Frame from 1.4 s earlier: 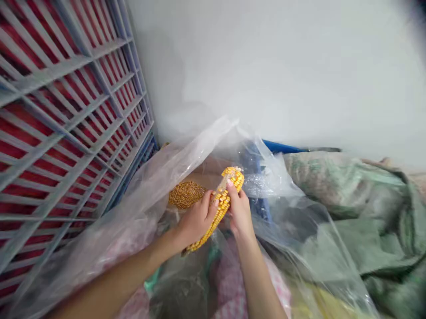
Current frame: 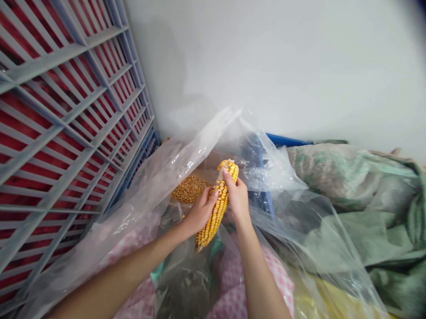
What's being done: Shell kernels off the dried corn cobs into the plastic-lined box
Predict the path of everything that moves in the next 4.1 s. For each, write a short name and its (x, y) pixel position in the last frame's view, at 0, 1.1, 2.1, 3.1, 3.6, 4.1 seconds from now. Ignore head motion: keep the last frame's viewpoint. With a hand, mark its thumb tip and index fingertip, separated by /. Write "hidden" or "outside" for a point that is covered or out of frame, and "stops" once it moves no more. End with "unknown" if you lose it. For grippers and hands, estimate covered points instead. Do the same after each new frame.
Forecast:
dried yellow corn cob: (217, 205) (221, 214) (227, 203) (215, 189) (217, 188) (220, 188)
green-handled screwdriver: hidden hidden hidden (241, 187) (259, 181) hidden
left hand: (216, 191)/(219, 191) (215, 195)/(216, 209) (233, 213)/(228, 204) (223, 202)/(212, 187) (225, 201)/(215, 186) (224, 205)/(215, 188)
right hand: (225, 173)/(222, 178) (219, 178)/(228, 184) (250, 169)/(235, 171) (225, 183)/(233, 189) (247, 177)/(248, 176) (230, 177)/(228, 175)

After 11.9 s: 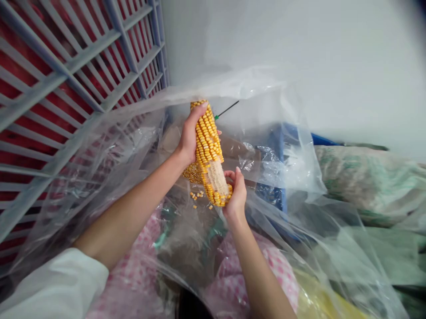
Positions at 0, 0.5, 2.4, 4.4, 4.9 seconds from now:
green-handled screwdriver: (221, 113) (226, 118) (230, 118) hidden hidden
left hand: (201, 104)/(211, 119) (209, 111)/(216, 122) (229, 132)/(220, 135) (237, 144)/(227, 144) (233, 137)/(224, 139)
right hand: (239, 169)/(224, 178) (237, 166)/(221, 175) (299, 139)/(289, 118) (295, 145)/(277, 129) (289, 151)/(275, 151)

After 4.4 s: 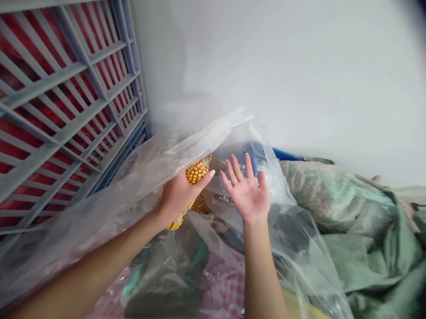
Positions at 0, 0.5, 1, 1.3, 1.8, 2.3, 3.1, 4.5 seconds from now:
dried yellow corn cob: (188, 190) (185, 189) (186, 188) (185, 189) (183, 192) (181, 194) (182, 198) (182, 200)
left hand: (211, 172)/(203, 170) (207, 166)/(200, 166) stops
right hand: (263, 170)/(248, 155) (259, 173)/(247, 176) (247, 168)/(235, 172) (228, 173)/(228, 172) (198, 192)/(194, 183) (184, 204)/(179, 198) (191, 198)/(183, 187) (189, 205)/(190, 193)

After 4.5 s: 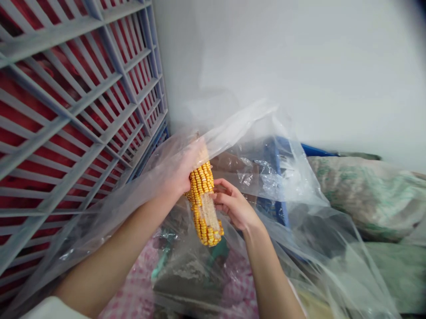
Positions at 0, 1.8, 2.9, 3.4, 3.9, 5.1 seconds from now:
right hand: (210, 199)/(211, 187) (211, 197)/(209, 184) (212, 191)/(207, 182) (212, 195)/(209, 183) (214, 189)/(208, 180) (212, 189)/(208, 182)

